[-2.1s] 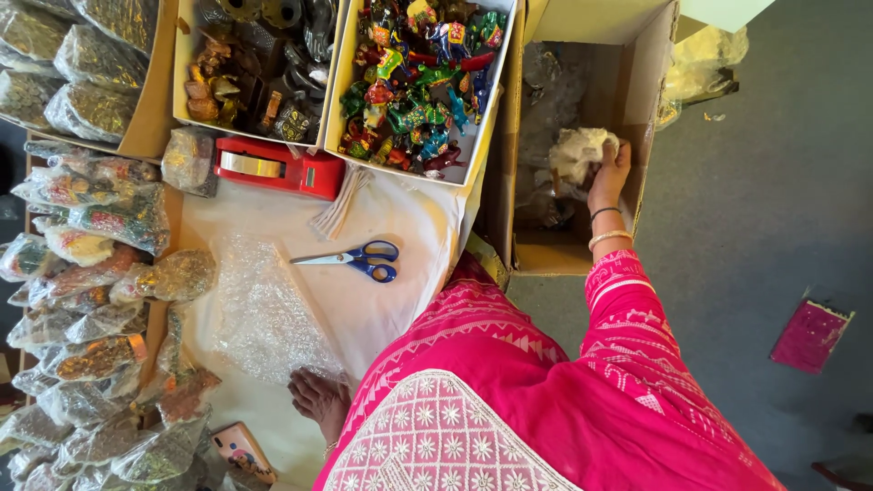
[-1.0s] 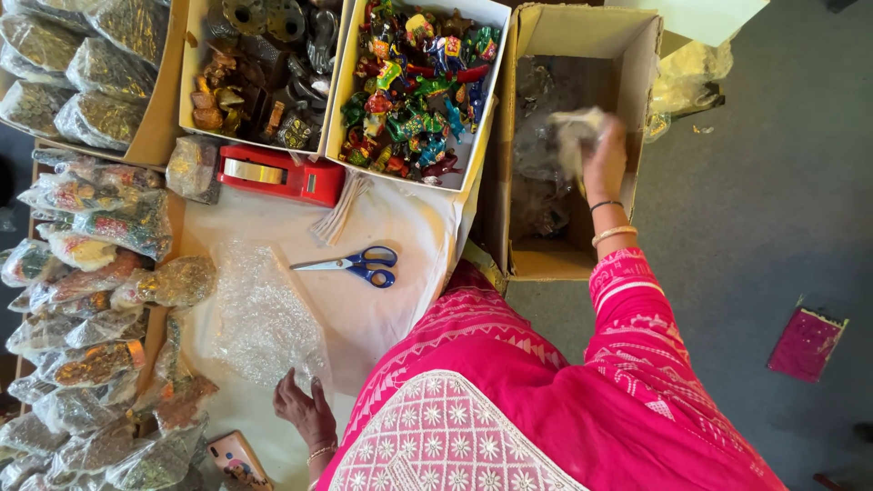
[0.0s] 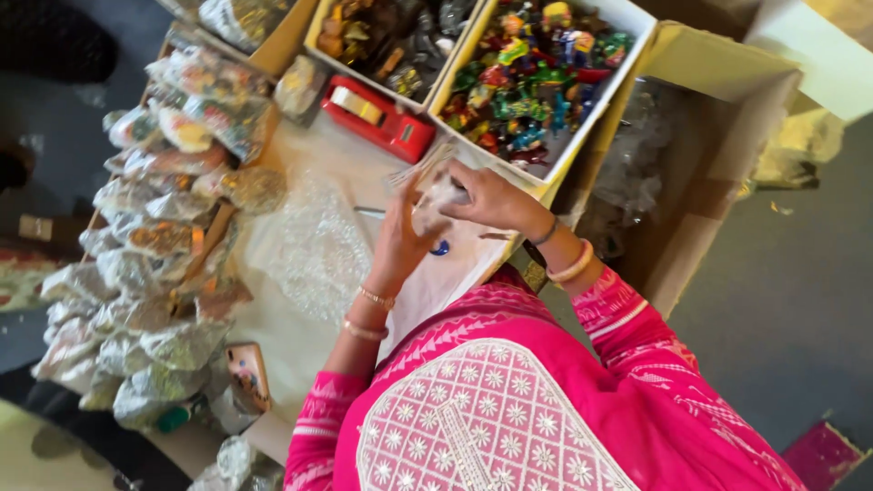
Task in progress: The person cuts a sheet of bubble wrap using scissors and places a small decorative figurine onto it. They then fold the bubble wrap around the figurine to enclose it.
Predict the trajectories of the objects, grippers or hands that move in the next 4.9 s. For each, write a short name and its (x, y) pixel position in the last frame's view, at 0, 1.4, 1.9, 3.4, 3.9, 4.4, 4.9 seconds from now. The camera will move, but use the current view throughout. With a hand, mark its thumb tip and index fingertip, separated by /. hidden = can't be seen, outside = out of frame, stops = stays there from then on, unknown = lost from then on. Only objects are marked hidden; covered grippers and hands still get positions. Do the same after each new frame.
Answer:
crumpled bubble wrap sheet: (439, 195) (374, 247) (343, 248) (357, 255) (368, 274) (361, 271) (369, 257)
brown tape strip: (494, 236) (386, 227) (491, 165) hidden hidden hidden hidden
left hand: (446, 223)/(414, 172) (352, 257)/(354, 238) (312, 271)/(307, 263) (342, 284)/(338, 273) (337, 314)/(335, 308) (340, 293)/(327, 301) (308, 307)/(321, 309)
right hand: (441, 212)/(441, 172) (386, 225)/(396, 211) (548, 138)/(539, 142) (362, 228)/(361, 216) (372, 209)/(372, 217) (359, 231)/(351, 224) (394, 173)/(386, 175)

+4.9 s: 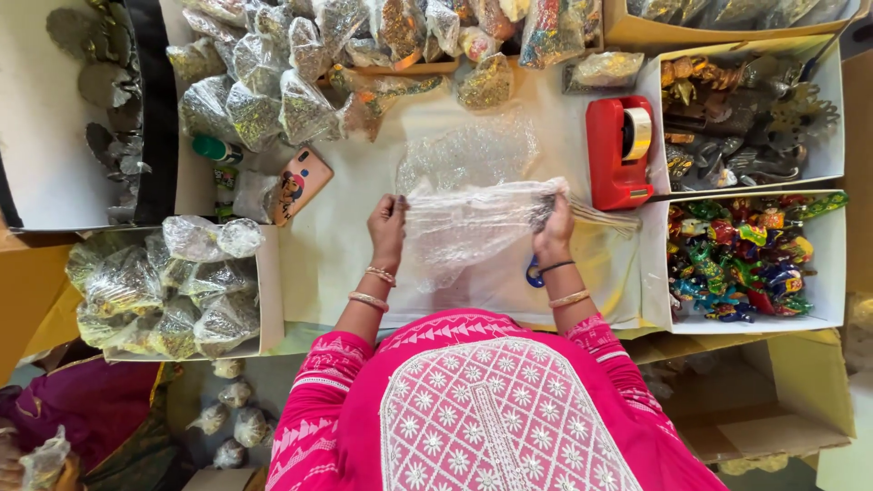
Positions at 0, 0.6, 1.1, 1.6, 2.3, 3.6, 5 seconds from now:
crumpled bubble wrap sheet: (477, 218) (466, 208) (445, 183) (452, 210) (458, 221) (439, 199) (450, 198)
triangular bubble wrap sheet: (464, 157) (464, 157) (464, 157) (464, 157) (464, 157) (490, 187) (564, 173)
left hand: (402, 197)/(406, 209) (388, 195)/(390, 202) (405, 225)/(364, 194) (387, 223)/(393, 212) (409, 266)/(412, 219) (445, 274)/(454, 255) (389, 184)/(389, 190)
right hand: (558, 189)/(551, 182) (567, 169)/(557, 180) (480, 195)/(487, 173) (508, 203)/(514, 198) (508, 194)/(521, 161) (525, 185)/(528, 183) (617, 173)/(617, 148)

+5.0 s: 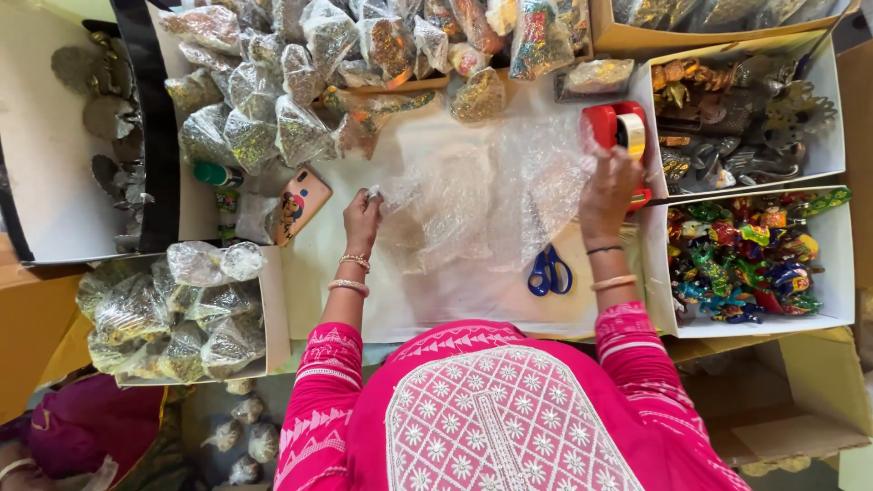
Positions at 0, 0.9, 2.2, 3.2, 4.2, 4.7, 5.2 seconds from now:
blue-handled scissors: (546, 254) (546, 254) (546, 254) (546, 254) (546, 254) (545, 257) (545, 298)
crumpled bubble wrap sheet: (439, 207) (442, 213) (442, 221) (443, 204) (461, 189) (450, 190) (449, 184)
triangular bubble wrap sheet: (548, 177) (558, 162) stops
left hand: (378, 197)/(379, 203) (353, 199)/(350, 199) (379, 202)/(376, 200) (384, 197)/(377, 193) (440, 241)/(411, 194) (424, 257)/(417, 231) (432, 248)/(427, 225)
right hand: (599, 175)/(597, 151) (504, 239)/(496, 238) (410, 190)/(394, 177) (418, 180)/(421, 177) (530, 207)/(532, 187) (539, 278)/(550, 253) (560, 313)/(568, 284)

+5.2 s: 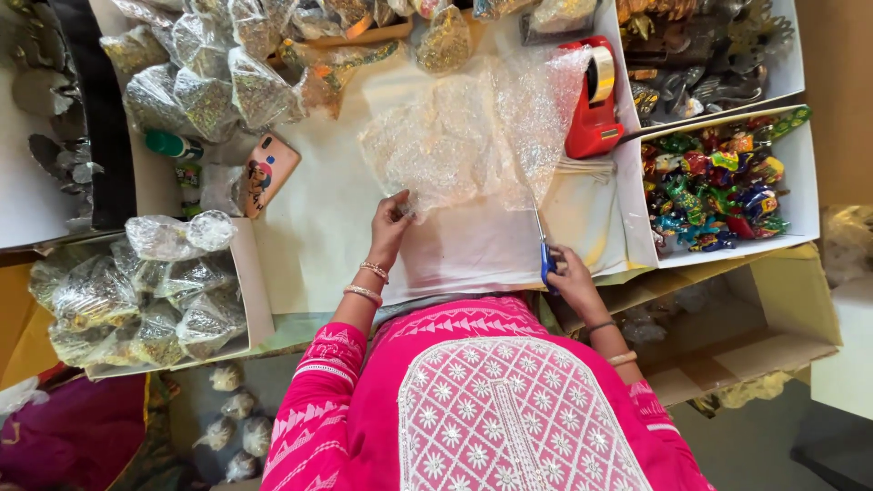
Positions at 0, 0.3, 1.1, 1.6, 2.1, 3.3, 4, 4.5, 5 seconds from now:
blue-handled scissors: (544, 250) (506, 274) (445, 259) (440, 255) (441, 251) (429, 240) (431, 245) (425, 236) (420, 231)
left hand: (414, 215)/(407, 192) (423, 214)/(411, 183) (423, 215)/(415, 179) (424, 216)/(410, 177) (424, 215)/(410, 176) (422, 215)/(400, 172) stops
right hand: (547, 272)/(554, 242) (510, 299)/(512, 271) (453, 273)/(460, 276) (449, 268)/(456, 271) (446, 268)/(458, 260) (436, 253)/(449, 251) (439, 252)/(450, 257) (433, 244)/(444, 247) (425, 236)/(435, 237)

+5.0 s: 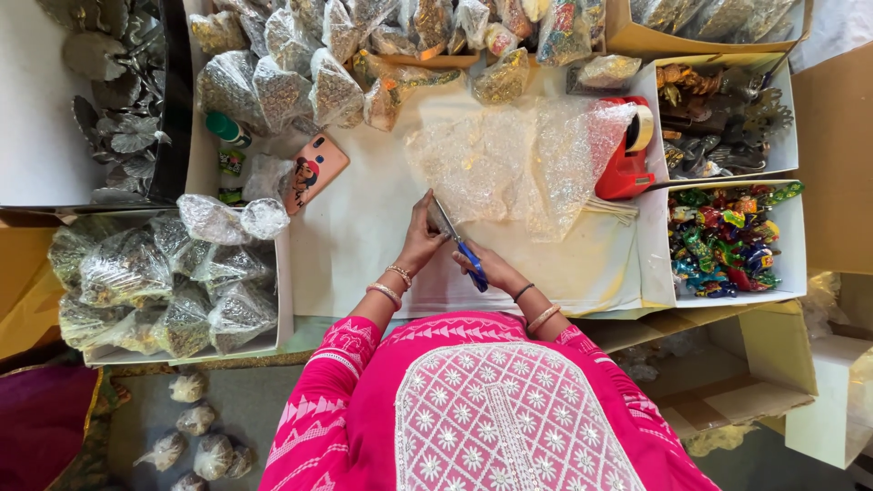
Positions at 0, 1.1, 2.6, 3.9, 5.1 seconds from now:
left hand: (450, 237)/(432, 188) (431, 205)/(426, 178) (431, 212)/(413, 178) (424, 215)/(407, 179) (425, 218)/(405, 182)

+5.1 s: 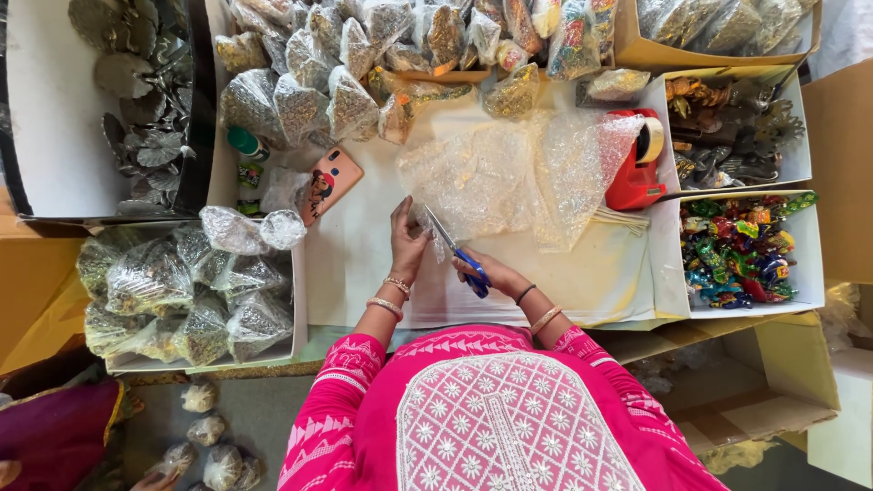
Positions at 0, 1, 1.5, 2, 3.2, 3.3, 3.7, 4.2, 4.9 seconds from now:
blue-handled scissors: (457, 252) (461, 257) (455, 247) (452, 242) (454, 239) (454, 237) (451, 233) (454, 238) (453, 241)
left hand: (431, 231)/(411, 195) (432, 236)/(417, 199) (435, 235)/(418, 198) (438, 239)/(421, 200) (440, 239)/(422, 199) (439, 239)/(421, 199) (438, 239)/(422, 200) (410, 203)/(400, 186) (416, 210)/(408, 179)
right hand: (452, 261)/(460, 270) (463, 261)/(463, 277) (452, 253)/(453, 262) (449, 247)/(447, 256) (448, 246)/(454, 256) (447, 247)/(455, 255) (447, 240)/(446, 248) (451, 246)/(457, 255) (450, 248)/(456, 258)

